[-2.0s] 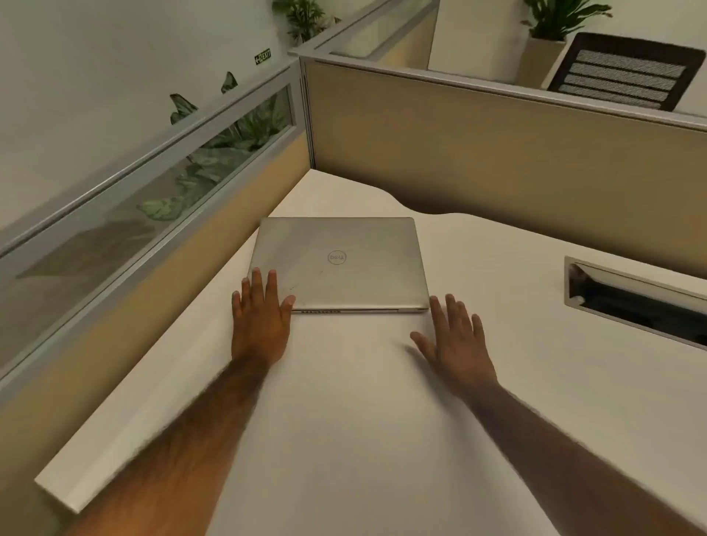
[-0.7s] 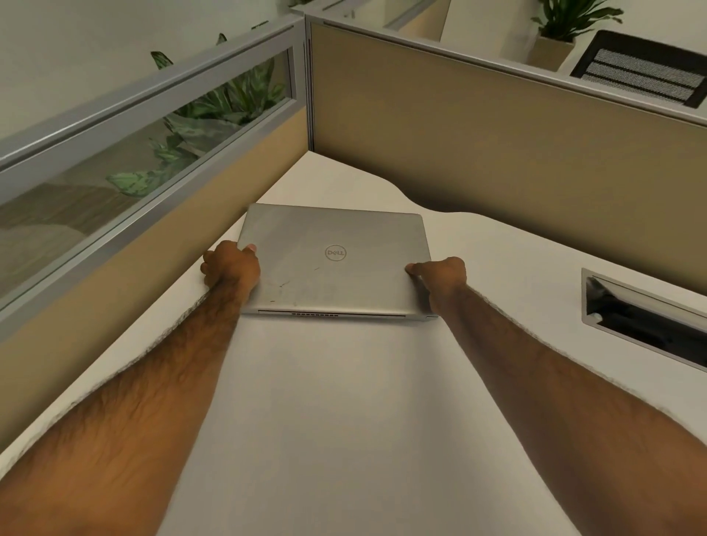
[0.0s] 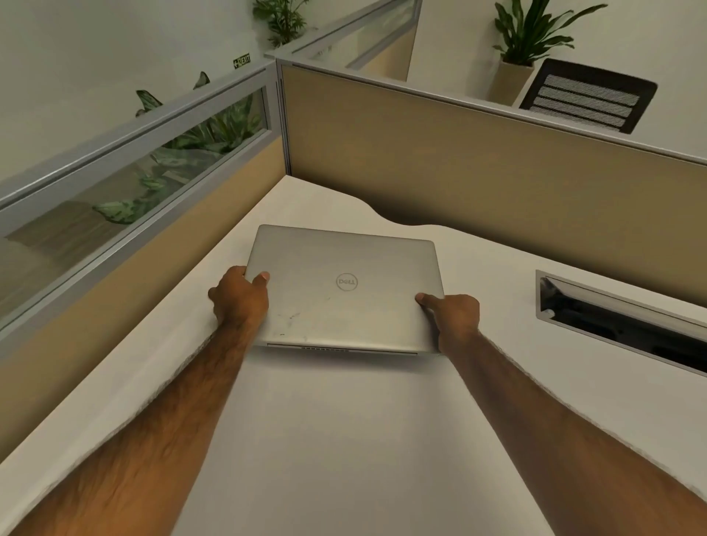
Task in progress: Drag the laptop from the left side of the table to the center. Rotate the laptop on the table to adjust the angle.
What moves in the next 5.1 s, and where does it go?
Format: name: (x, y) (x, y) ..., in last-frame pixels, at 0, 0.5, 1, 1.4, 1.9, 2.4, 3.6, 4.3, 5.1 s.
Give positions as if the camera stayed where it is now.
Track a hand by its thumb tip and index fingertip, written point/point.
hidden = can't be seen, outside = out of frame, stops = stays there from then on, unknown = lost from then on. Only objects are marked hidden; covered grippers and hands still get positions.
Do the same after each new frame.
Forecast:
silver Dell laptop: (347, 284) (452, 338) (623, 447) (684, 507) (684, 521) (668, 506) (673, 512) (677, 516) (667, 510)
left hand: (263, 271)/(248, 274) (354, 315)/(334, 315) (502, 403)/(471, 391) (560, 466)/(519, 447) (571, 519)/(533, 500) outside outside (610, 459)/(570, 424) (622, 430)/(578, 400)
right hand: (413, 297)/(430, 306) (537, 359)/(550, 373) outside outside outside outside outside outside outside

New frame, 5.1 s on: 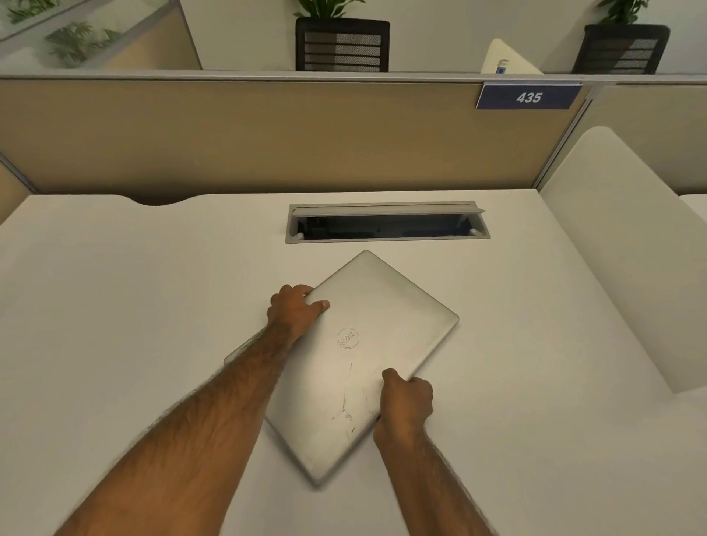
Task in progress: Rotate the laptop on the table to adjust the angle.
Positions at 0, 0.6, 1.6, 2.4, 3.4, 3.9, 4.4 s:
left hand: (327, 300)/(309, 293) (322, 302)/(308, 294) (299, 346)/(276, 340) (308, 375)/(284, 375) (315, 393)/(288, 393) (296, 367)/(268, 366) (316, 307)/(284, 290)
right hand: (386, 377)/(400, 382) (394, 377)/(410, 370) (380, 319)/(403, 327) (367, 307)/(390, 305) (354, 301)/(379, 295) (397, 313)/(417, 306) (425, 382)/(459, 403)

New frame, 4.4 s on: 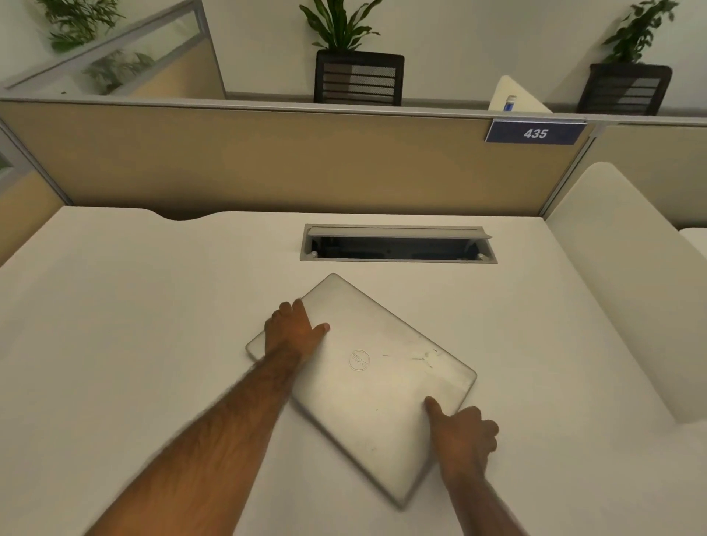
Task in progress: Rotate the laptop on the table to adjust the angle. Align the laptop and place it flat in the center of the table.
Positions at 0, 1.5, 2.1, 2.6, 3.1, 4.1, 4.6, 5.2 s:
silver Dell laptop: (358, 362) (364, 359) (372, 350) stops
left hand: (327, 323)/(297, 306) (313, 336)/(279, 319) (313, 347)/(275, 335) (315, 352)/(276, 343) (319, 353)/(281, 346) (325, 355)/(285, 346) (321, 354)/(278, 338) (350, 364)/(323, 328)
right hand: (431, 401)/(464, 424) (421, 373)/(466, 379) (424, 345)/(465, 336) (422, 340)/(459, 328) (424, 343)/(461, 334) (424, 343)/(459, 336) (427, 345)/(461, 337) (372, 367)/(389, 334)

